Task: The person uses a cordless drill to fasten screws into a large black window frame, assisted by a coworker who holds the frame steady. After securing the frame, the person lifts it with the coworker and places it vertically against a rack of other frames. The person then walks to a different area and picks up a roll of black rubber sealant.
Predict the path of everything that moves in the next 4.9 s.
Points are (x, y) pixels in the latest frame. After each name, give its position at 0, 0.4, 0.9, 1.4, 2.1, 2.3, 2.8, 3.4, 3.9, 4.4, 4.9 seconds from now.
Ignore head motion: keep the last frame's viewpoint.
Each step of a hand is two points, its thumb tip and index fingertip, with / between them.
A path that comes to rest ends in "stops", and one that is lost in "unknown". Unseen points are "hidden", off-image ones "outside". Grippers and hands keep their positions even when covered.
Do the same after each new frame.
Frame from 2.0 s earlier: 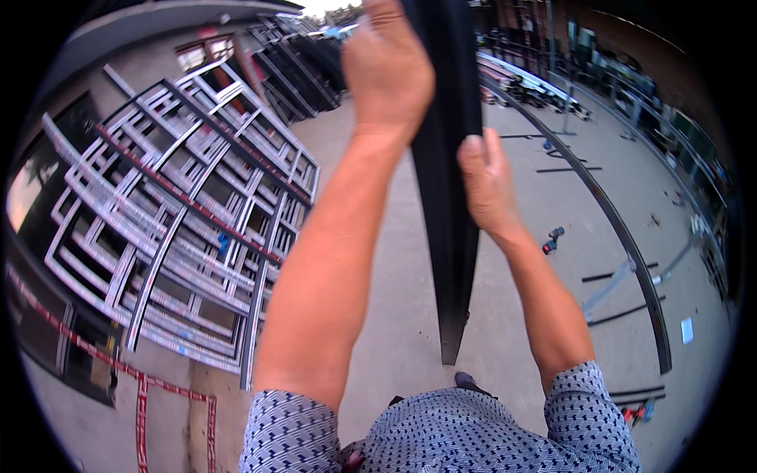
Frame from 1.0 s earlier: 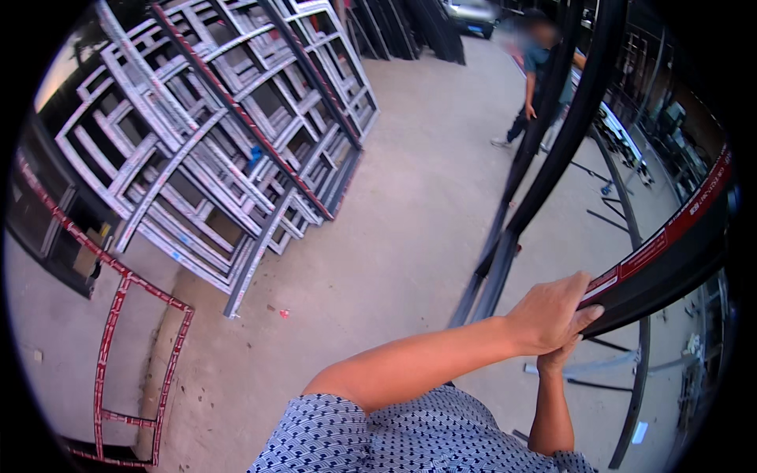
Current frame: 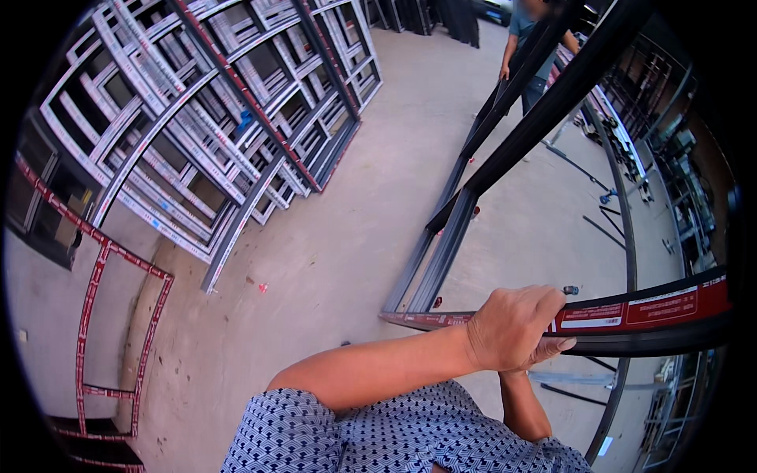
large black window frame with red tape: (509, 177) (426, 142) (360, 113) (329, 79) (304, 50) (269, 59) (234, 100) (220, 59) (232, 59) (252, 117) (252, 117)
left hand: (573, 345)/(551, 309) (462, 244)/(434, 223) (314, 144)/(312, 141) (249, 90)/(261, 99) (190, 72)/(208, 78) (176, 88)/(192, 97) (142, 117)/(158, 113) (181, 197)/(185, 204) (215, 229)/(216, 235) (218, 250)/(224, 256) (256, 245)/(262, 255)
right hand: (551, 337)/(538, 292) (456, 263)/(449, 227) (330, 173)/(341, 158) (284, 125)/(295, 121) (222, 99)/(244, 101) (187, 107)/(214, 105) (166, 134)/(187, 125) (162, 139)/(179, 132) (200, 173)/(212, 162) (333, 227)/(343, 237) (341, 227)/(348, 234)

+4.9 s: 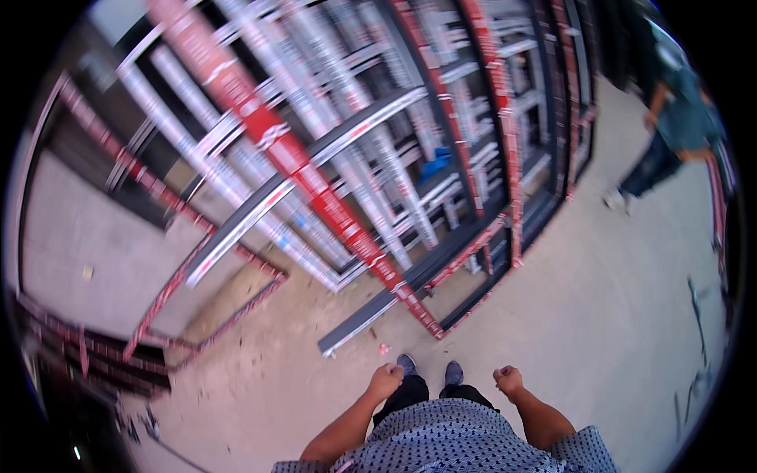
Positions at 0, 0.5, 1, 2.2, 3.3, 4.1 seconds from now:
left hand: (401, 367)/(402, 375) (357, 427)/(362, 433) outside outside outside outside
right hand: (495, 371)/(497, 377) (458, 356)/(463, 359) (333, 399)/(340, 395) (224, 424)/(228, 421) (166, 438)/(168, 436) (156, 436)/(159, 435)

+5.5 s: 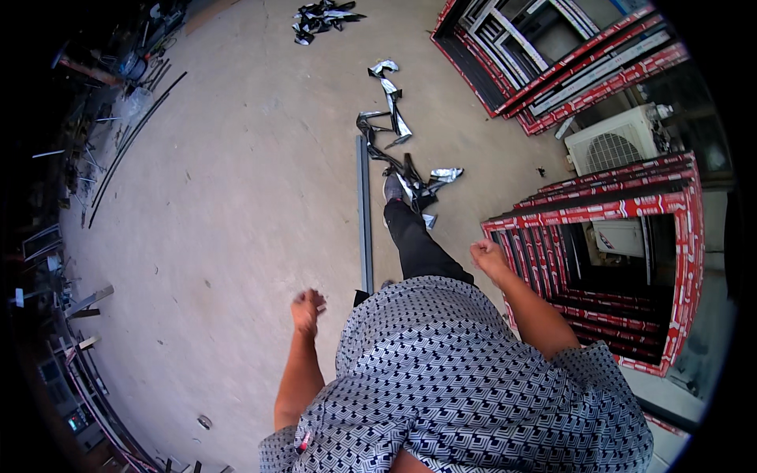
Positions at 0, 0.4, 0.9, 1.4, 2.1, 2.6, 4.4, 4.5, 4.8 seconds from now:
left hand: (311, 289)/(317, 292) (303, 269)/(310, 275) (277, 154)/(283, 162) (209, 80)/(214, 89) (211, 100)/(213, 107) (214, 33)/(217, 38) outside outside outside
right hand: (470, 246)/(472, 249) (457, 150)/(459, 155) (428, 110)/(432, 117) (377, 49)/(377, 59) (347, 29)/(348, 34) outside outside outside outside

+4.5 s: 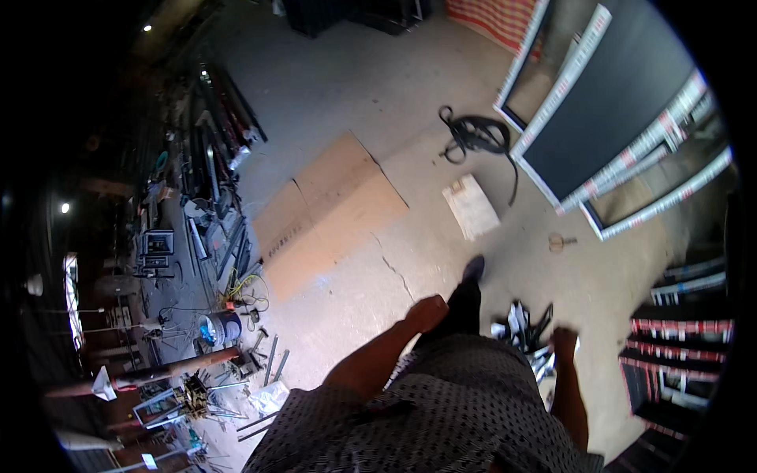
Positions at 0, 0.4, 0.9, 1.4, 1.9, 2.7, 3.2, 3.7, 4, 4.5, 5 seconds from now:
coil of black rubber sealant strip: (477, 135) (477, 135) (477, 135) (477, 135) (477, 135) (477, 135) (477, 135) (468, 140) (473, 139) (499, 137) (515, 148)
left hand: (441, 308)/(434, 309) (471, 274)/(463, 275) (507, 211)/(493, 206) (489, 166)/(480, 167) (445, 131)/(436, 137) (506, 157)/(501, 155) (519, 140)/(514, 140) (484, 149)/(486, 145) (482, 153)/(482, 150) (513, 152)/(509, 151) (517, 147)/(519, 148)
right hand: (549, 327)/(547, 335) (567, 328)/(567, 335) (572, 241)/(575, 246) (558, 234)/(561, 242) (525, 233)/(525, 239) (456, 221)/(463, 216) (459, 233)/(456, 217) (476, 204)/(478, 204) (491, 186)/(489, 195) (535, 167)/(528, 160) (577, 182)/(573, 179)

